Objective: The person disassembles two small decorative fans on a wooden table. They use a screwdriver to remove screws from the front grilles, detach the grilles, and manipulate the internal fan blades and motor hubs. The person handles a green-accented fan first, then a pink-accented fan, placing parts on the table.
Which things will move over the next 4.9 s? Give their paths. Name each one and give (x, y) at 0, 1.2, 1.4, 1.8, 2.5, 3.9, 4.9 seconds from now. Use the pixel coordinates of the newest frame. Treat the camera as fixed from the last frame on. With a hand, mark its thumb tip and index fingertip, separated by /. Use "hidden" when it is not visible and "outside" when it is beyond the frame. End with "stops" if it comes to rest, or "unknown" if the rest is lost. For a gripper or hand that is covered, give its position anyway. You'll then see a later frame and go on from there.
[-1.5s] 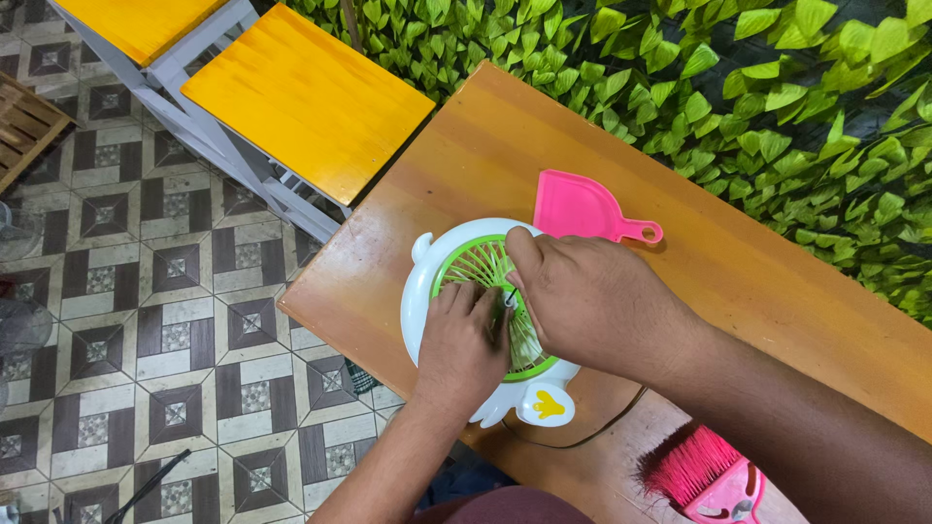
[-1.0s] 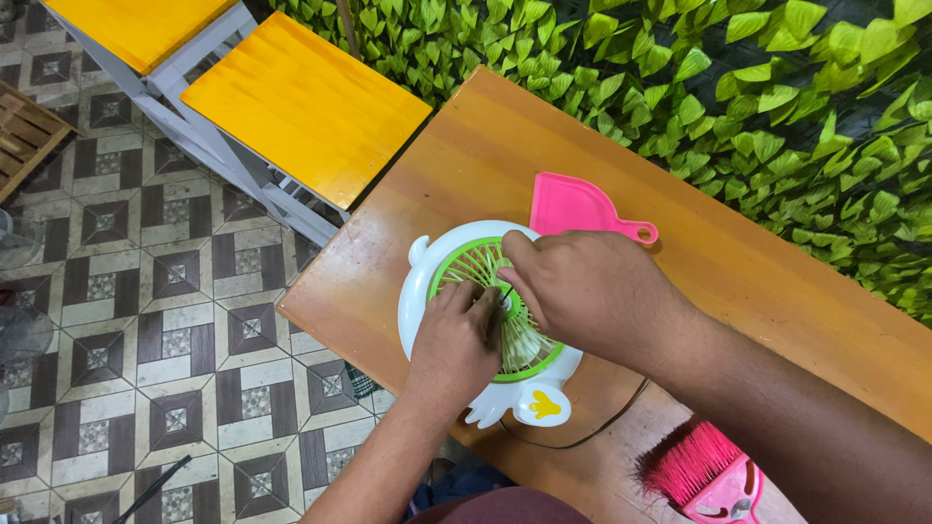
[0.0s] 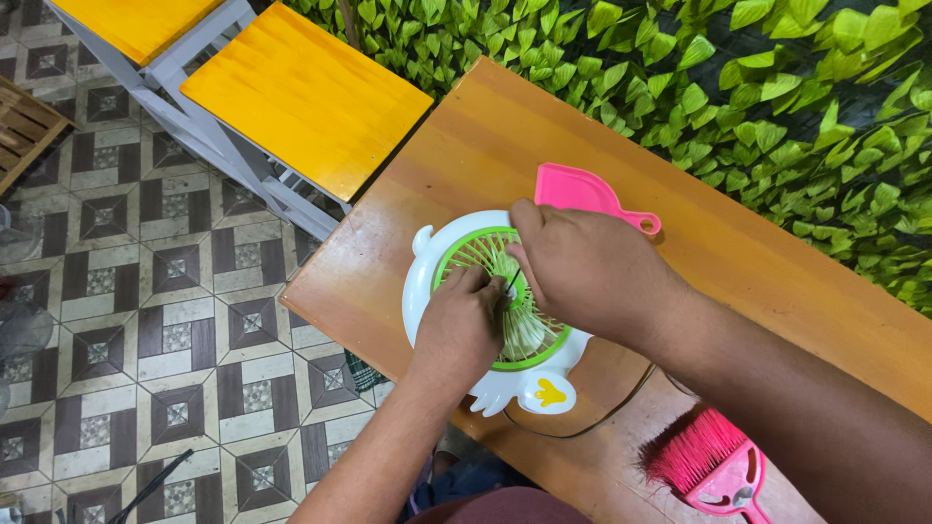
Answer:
yellow-handled screwdriver: (517, 275) (519, 279) (522, 271) (518, 271) hidden (518, 282) (537, 263)
right hand: (500, 253)/(525, 236) (508, 269)/(547, 256) (516, 266)/(551, 255) (519, 261)/(524, 234) (516, 269)/(549, 263) (517, 266)/(549, 261) (535, 254)/(549, 242)

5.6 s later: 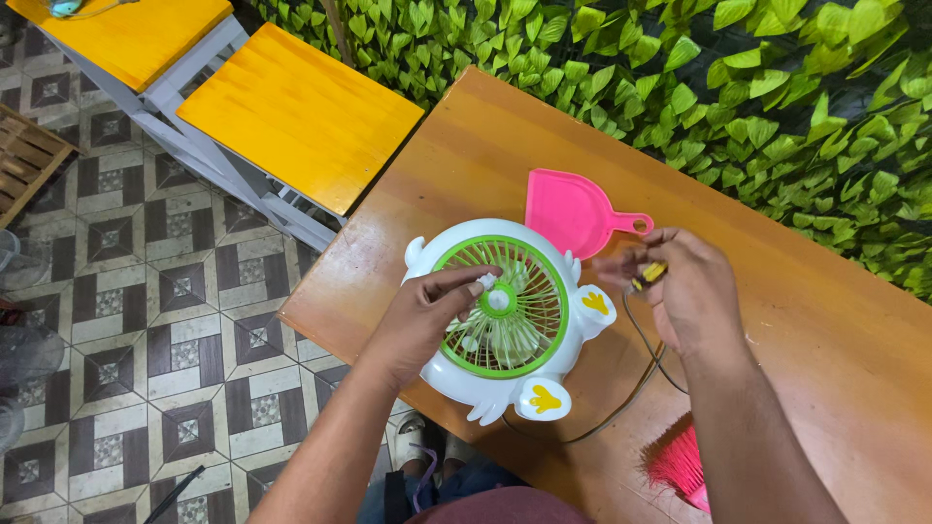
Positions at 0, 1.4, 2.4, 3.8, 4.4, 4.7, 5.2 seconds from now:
yellow-handled screwdriver: (645, 278) (651, 336) (641, 338) (535, 294) (522, 266) (522, 265) (516, 273)
small white hub cap: (488, 281) (491, 300) (498, 302) (490, 300) stops
left hand: (480, 291)/(499, 277) (477, 315)/(496, 288) (472, 322)/(501, 289) (485, 317)/(484, 293) stops
right hand: (661, 245)/(645, 242) (619, 301)/(606, 301) (606, 305)/(596, 301) (524, 302)/(521, 287) (522, 258)/(525, 243) (519, 256)/(523, 240) (503, 276)/(503, 256)

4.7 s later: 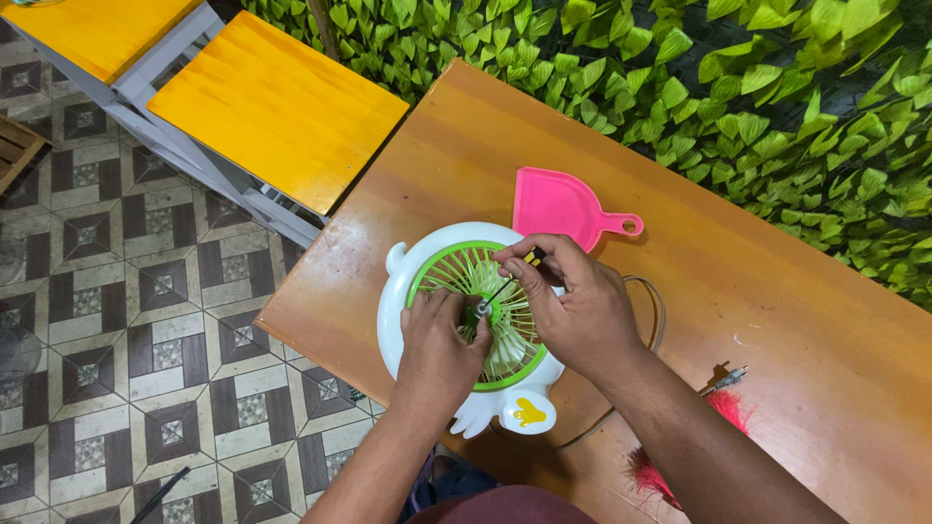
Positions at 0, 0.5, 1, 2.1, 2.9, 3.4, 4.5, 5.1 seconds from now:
yellow-handled screwdriver: (515, 274) (511, 283) (514, 286) (489, 305) (482, 304) hidden (700, 232) (714, 321)
left hand: (484, 325)/(474, 305) (484, 327)/(474, 305) (482, 330)/(474, 305) (481, 332)/(472, 309) (483, 332)/(475, 308) (482, 334)/(473, 307) (475, 332)/(468, 309) (460, 338)/(419, 285)
right hand: (513, 265)/(516, 248) (496, 286)/(496, 266) (511, 286)/(512, 262) (498, 295)/(537, 282) (485, 305)/(486, 272) (487, 293)/(513, 287) (707, 236)/(697, 236) (725, 339)/(758, 343)

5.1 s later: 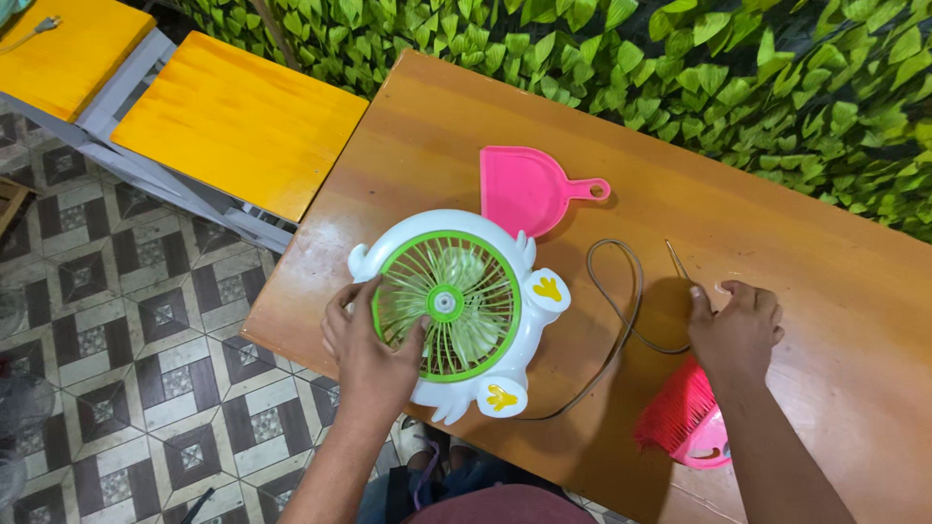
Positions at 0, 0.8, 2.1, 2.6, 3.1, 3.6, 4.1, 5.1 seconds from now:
white and green duck-shaped fan: (447, 309) (436, 317) (390, 343) (324, 374) (237, 320) (218, 301) (328, 392) (266, 433)
yellow-handled screwdriver: (686, 278) (661, 306) stops
small white hub cap: (444, 301) (434, 310) (397, 329) (317, 354) (148, 291) (236, 298) (326, 378) (271, 417)
left hand: (424, 324)/(376, 278) (380, 343)/(375, 353) (317, 344)/(331, 339) (201, 376)/(234, 345) (49, 367)/(146, 343) (119, 358)/(119, 346) (206, 402)/(243, 380) (184, 453)/(198, 435)
right hand: (695, 293)/(728, 293) (565, 401)/(569, 372) (468, 448)/(476, 430) (384, 307)/(415, 288) (387, 359)/(394, 358) outside (346, 362)/(330, 344) (329, 367)/(345, 315)

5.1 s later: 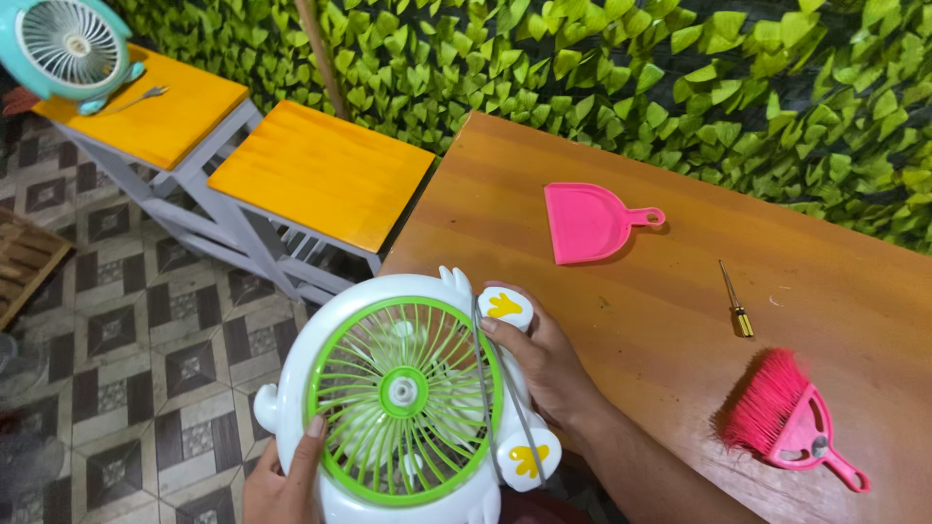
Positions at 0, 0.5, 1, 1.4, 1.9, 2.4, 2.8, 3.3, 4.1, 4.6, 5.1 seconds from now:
white and green duck-shaped fan: (403, 402) (376, 387) (280, 440) outside outside outside outside outside outside outside outside
small white hub cap: (403, 390) (375, 371) (274, 421) (99, 509) outside outside outside outside outside outside outside
left hand: (314, 429)/(314, 420) (284, 418)/(303, 417) (156, 503)/(210, 489) outside outside outside outside outside outside outside outside
right hand: (489, 323)/(486, 291) (448, 304)/(443, 292) (339, 335)/(339, 321) (164, 414)/(172, 394) outside outside outside outside outside outside outside

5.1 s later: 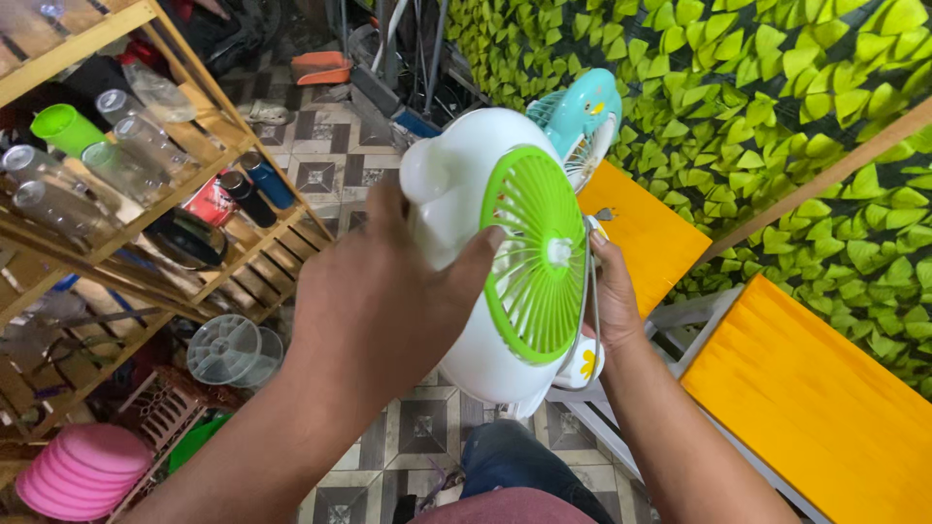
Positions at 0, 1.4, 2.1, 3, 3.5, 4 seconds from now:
white and green duck-shaped fan: (510, 262) (625, 218) (613, 217) (601, 212) (601, 215) (621, 207)
left hand: (493, 245)/(401, 209) (662, 161)/(622, 132) (641, 169)/(598, 142) (620, 202)/(583, 160) (613, 205)/(578, 151) (612, 185)/(583, 153)
right hand: (596, 234)/(556, 222) (661, 226)/(630, 214) (642, 226)/(602, 227) (623, 245)/(596, 258) (625, 243)/(599, 262) (673, 233)/(706, 234)

